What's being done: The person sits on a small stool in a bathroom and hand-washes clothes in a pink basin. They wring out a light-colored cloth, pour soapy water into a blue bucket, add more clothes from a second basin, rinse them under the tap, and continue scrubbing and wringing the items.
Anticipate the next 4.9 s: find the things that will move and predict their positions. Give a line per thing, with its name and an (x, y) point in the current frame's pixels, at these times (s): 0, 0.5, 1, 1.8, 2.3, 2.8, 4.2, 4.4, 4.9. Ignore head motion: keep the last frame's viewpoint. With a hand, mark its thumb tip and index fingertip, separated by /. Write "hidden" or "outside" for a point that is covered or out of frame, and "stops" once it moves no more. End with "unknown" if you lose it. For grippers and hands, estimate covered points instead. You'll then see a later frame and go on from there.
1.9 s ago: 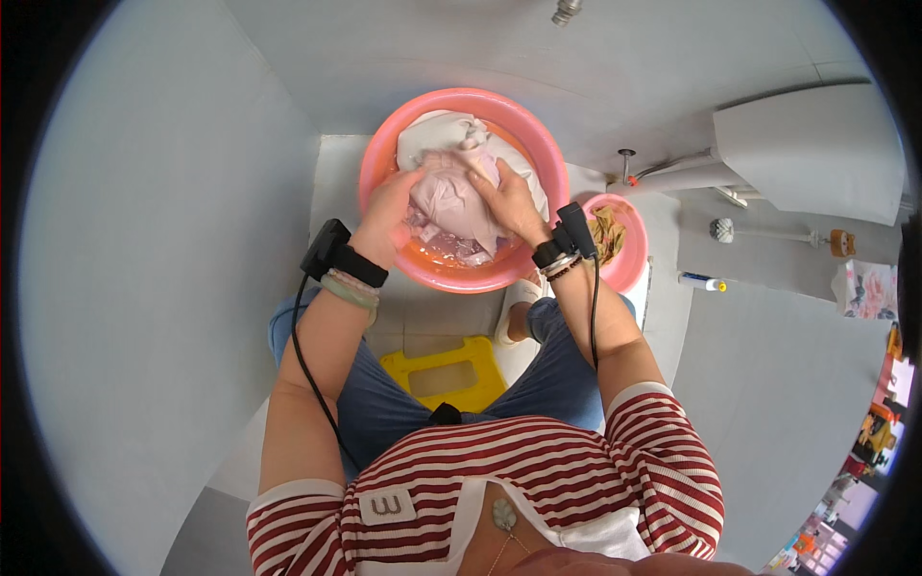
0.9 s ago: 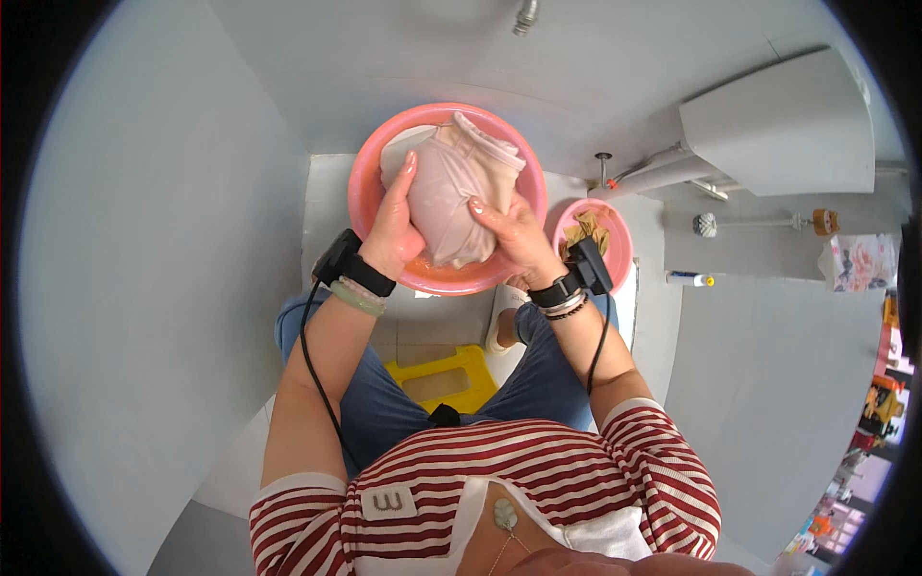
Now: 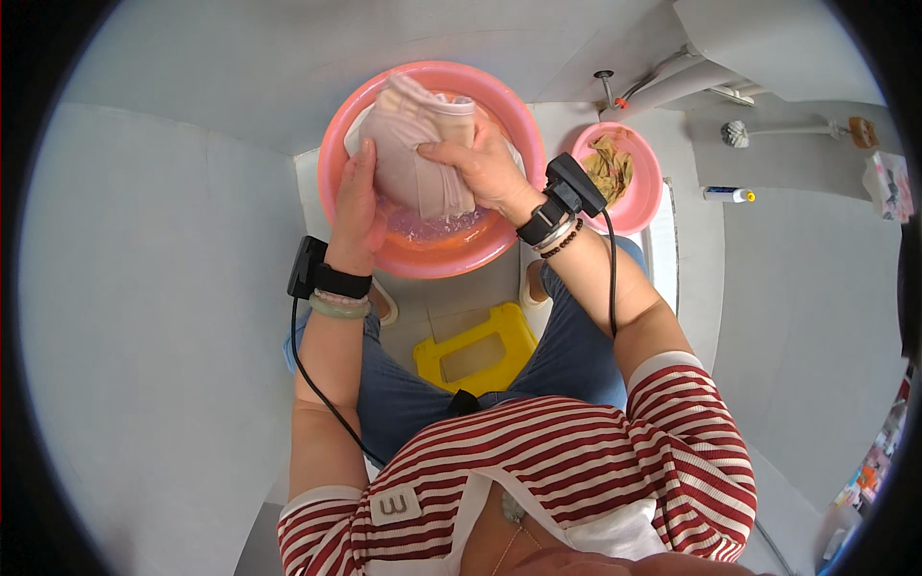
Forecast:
pale pink garment: (418, 150) (397, 165) (386, 167) (398, 167) (427, 163) (423, 178) (423, 171) (430, 166) (438, 160)
left hand: (368, 144)/(387, 134) (387, 172)/(395, 142) (402, 181)/(405, 150) (419, 190)/(419, 163) (370, 157)/(373, 139) (426, 212)/(433, 166) (438, 202)/(420, 135) (460, 202)/(423, 138) (469, 191)/(453, 144)
right hand: (424, 147)/(424, 108) (417, 138)/(398, 136) (399, 148)/(419, 124) (402, 146)/(385, 118) (418, 131)/(410, 112) (409, 161)/(403, 143) (413, 152)/(406, 132) (402, 152)/(402, 140) (416, 144)/(420, 126)

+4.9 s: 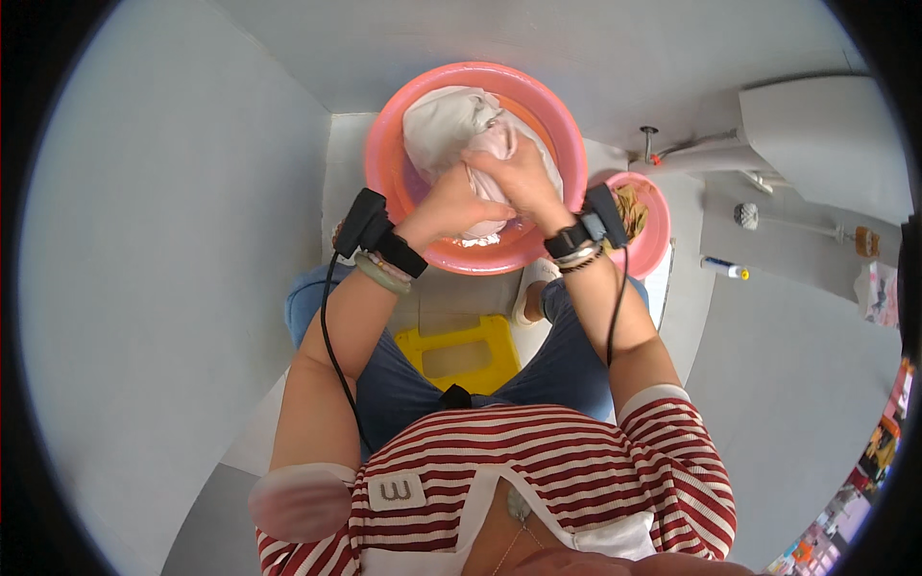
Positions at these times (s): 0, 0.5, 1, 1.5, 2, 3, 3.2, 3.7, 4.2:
pale pink garment: (490, 176) (507, 166) (493, 173) (496, 183) (508, 193) (523, 184) (519, 185) (521, 195) (669, 222)
left hand: (509, 212)/(506, 165) (513, 208)/(496, 173) (521, 202)/(471, 132) (530, 224)/(486, 147) (532, 221)/(488, 146) (536, 228)/(501, 157) (559, 224)/(537, 151) (534, 235)/(502, 163) (448, 147)/(425, 113)
right hand: (476, 156)/(481, 138) (486, 142)/(486, 120) (481, 142)/(479, 125) (485, 138)/(486, 127) (495, 136)/(495, 130) (509, 133)/(514, 139) (524, 124)/(516, 126) (536, 142)/(533, 153) (713, 177)/(723, 179)

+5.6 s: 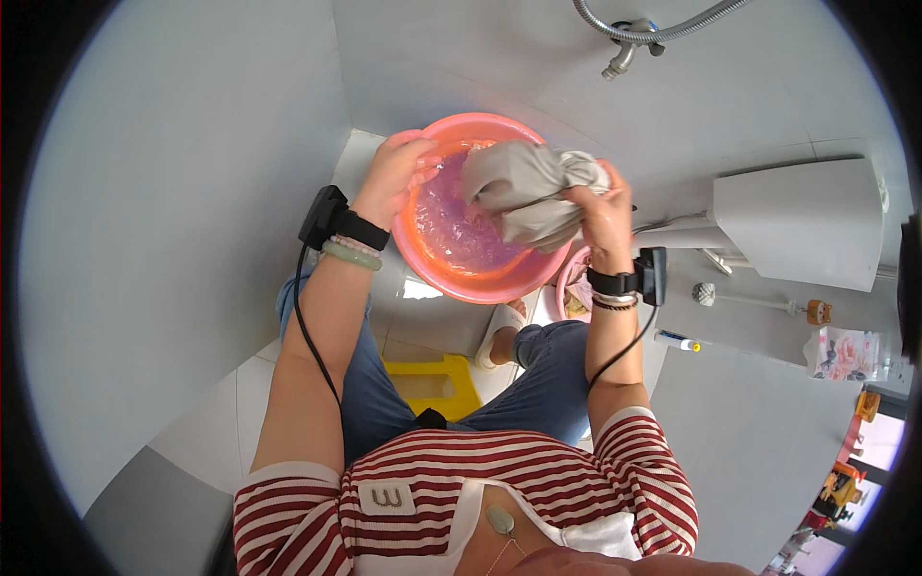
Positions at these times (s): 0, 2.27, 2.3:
off-white garment: (530, 193) (476, 216) (478, 216)
right hand: (568, 190)/(574, 166) (509, 232)/(511, 215) (508, 221)/(514, 207)

